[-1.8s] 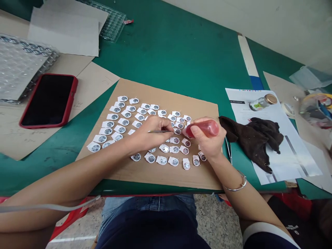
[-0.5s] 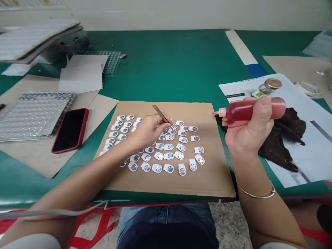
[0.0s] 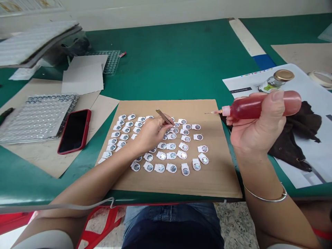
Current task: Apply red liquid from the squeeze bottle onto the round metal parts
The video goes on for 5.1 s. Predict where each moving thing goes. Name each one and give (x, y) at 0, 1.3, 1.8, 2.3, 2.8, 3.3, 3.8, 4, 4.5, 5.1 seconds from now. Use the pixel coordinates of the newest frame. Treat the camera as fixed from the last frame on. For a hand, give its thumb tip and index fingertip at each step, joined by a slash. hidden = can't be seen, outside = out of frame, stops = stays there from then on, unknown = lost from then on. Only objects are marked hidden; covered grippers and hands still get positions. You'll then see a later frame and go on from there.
red squeeze bottle: (262, 106) (256, 105) (229, 117) (208, 117) (212, 117) (186, 130) (180, 134) stops
metal tweezers with yellow mark: (165, 118) (159, 117) (156, 148) (156, 172) (158, 176) (158, 184) stops
left hand: (171, 125)/(174, 125) (171, 127)/(174, 129) (166, 149)/(169, 148) (162, 161)/(168, 159) (161, 160)/(166, 161) (163, 163)/(165, 166) stops
right hand: (285, 93)/(251, 99) (279, 96)/(250, 99) (234, 109)/(226, 107) (209, 107)/(205, 105) (215, 110)/(207, 108) (178, 130)/(182, 126) (168, 139)/(175, 132) (168, 139)/(175, 132) stops

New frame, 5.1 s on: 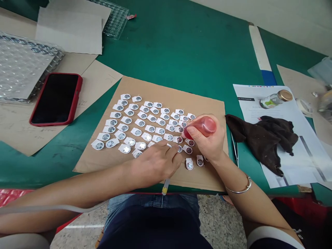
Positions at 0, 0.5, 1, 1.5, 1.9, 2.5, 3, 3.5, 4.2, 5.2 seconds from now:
red squeeze bottle: (200, 127) (202, 129) (202, 131) (203, 132) (203, 133) (202, 133) (203, 133) (203, 133) (201, 134) (246, 121)
metal tweezers with yellow mark: (169, 176) (167, 174) (168, 173) (167, 173) (167, 173) (164, 160) (163, 159) (163, 156) (161, 150) (158, 149)
left hand: (174, 156)/(174, 159) (172, 154)/(174, 158) (172, 154)/(174, 158) (172, 155)/(174, 158) (172, 155)/(174, 158) (168, 152)/(173, 155) (172, 151)/(175, 154) (172, 151)/(174, 153) (171, 148)/(173, 151) (172, 147)/(173, 149)
right hand: (187, 130)/(194, 123) (186, 132)/(195, 125) (186, 134)/(195, 126) (186, 135)/(196, 127) (185, 136)/(195, 128) (185, 136)/(195, 129) (186, 136)/(196, 130) (187, 135)/(196, 130) (185, 136)/(194, 130) (258, 112)/(236, 116)

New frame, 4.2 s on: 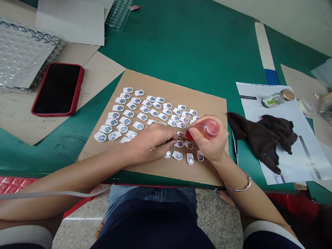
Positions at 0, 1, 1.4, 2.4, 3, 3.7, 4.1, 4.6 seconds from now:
red squeeze bottle: (203, 129) (249, 116) (237, 126) (210, 130) (201, 132) (201, 130) (202, 128) (204, 128)
metal tweezers with yellow mark: (163, 144) (160, 143) (161, 156) (168, 176) (171, 186) (171, 186) (170, 184) (169, 181)
left hand: (173, 141)/(175, 145) (174, 141)/(175, 143) (176, 152)/(177, 154) (174, 159)/(173, 164) (179, 166)/(178, 165) (179, 164)/(178, 165) stops
right hand: (188, 130)/(196, 125) (263, 107)/(240, 111) (238, 119)/(230, 118) (199, 130)/(201, 125) (186, 137)/(192, 129) (187, 135)/(192, 128) (188, 132)/(193, 126) (189, 132)/(195, 125)

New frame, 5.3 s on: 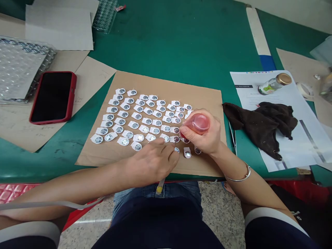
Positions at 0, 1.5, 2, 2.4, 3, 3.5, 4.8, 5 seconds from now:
red squeeze bottle: (196, 124) (195, 126) (210, 120) (198, 124) (196, 125) (195, 126) (198, 126) (217, 120)
metal tweezers with yellow mark: (164, 175) (157, 154) (156, 150) (156, 150) (156, 149) (156, 147) (155, 137) (151, 139)
left hand: (173, 156)/(171, 159) (168, 148)/(173, 150) (168, 146)/(169, 150) (168, 146)/(169, 150) (169, 147)/(170, 150) (169, 146)/(169, 148) (169, 141)/(169, 142) (167, 145)/(168, 146)
right hand: (180, 130)/(188, 122) (179, 131)/(187, 123) (198, 118)/(200, 117) (184, 129)/(189, 122) (181, 130)/(187, 123) (181, 130)/(186, 123) (186, 128)/(191, 122) (211, 115)/(207, 114)

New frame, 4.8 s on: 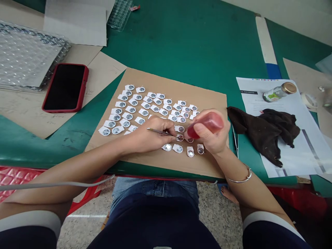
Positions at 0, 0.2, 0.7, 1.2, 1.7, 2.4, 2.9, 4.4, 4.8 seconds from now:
red squeeze bottle: (205, 125) (224, 120) (226, 122) (209, 129) (196, 134) (196, 133) (196, 131) stops
metal tweezers with yellow mark: (161, 133) (158, 134) (161, 146) (162, 180) (167, 193) (166, 192) (166, 192) (163, 185) (161, 173)
left hand: (174, 138)/(174, 139) (173, 141)/(174, 142) (173, 150)/(175, 152) (171, 162)/(170, 167) (177, 173)/(174, 172) (177, 173)/(174, 171) (176, 173)/(173, 172) (173, 165)/(173, 167) (165, 160)/(165, 166)
right hand: (194, 126)/(198, 121) (219, 115)/(215, 114) (219, 118)/(215, 117) (196, 130)/(199, 124) (182, 141)/(186, 132) (182, 139)/(187, 131) (182, 138)/(186, 130) (184, 136)/(190, 128) (182, 138)/(189, 130)

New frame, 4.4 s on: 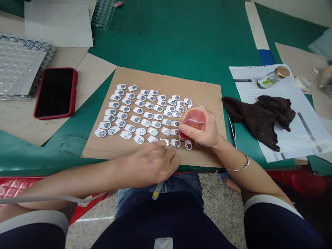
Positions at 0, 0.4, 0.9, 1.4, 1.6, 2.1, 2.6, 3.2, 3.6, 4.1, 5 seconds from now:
red squeeze bottle: (192, 122) (192, 123) (192, 126) (210, 155) (208, 154) (207, 152) (207, 153) (206, 153) (206, 153) (204, 153) (233, 149)
metal tweezers with yellow mark: (162, 180) (159, 169) (158, 157) (158, 142) (157, 143) (158, 143) (158, 143) (158, 142) (158, 142) (158, 142) (142, 129)
left hand: (171, 159)/(171, 162) (163, 155)/(163, 162) (167, 152)/(168, 156) (165, 146)/(168, 149) (165, 146)/(169, 149) (165, 147)/(169, 149) (165, 146)/(168, 149) (165, 146)/(166, 149) (165, 146)/(169, 149) (165, 146)/(169, 149) (160, 136)/(160, 135)
right hand: (178, 130)/(184, 121) (177, 131)/(183, 124) (178, 141)/(182, 127) (201, 156)/(209, 144) (197, 153)/(207, 144) (195, 150)/(205, 142) (196, 152)/(205, 143) (194, 153)/(203, 143) (195, 152)/(204, 143) (193, 153)/(202, 144) (249, 150)/(233, 140)

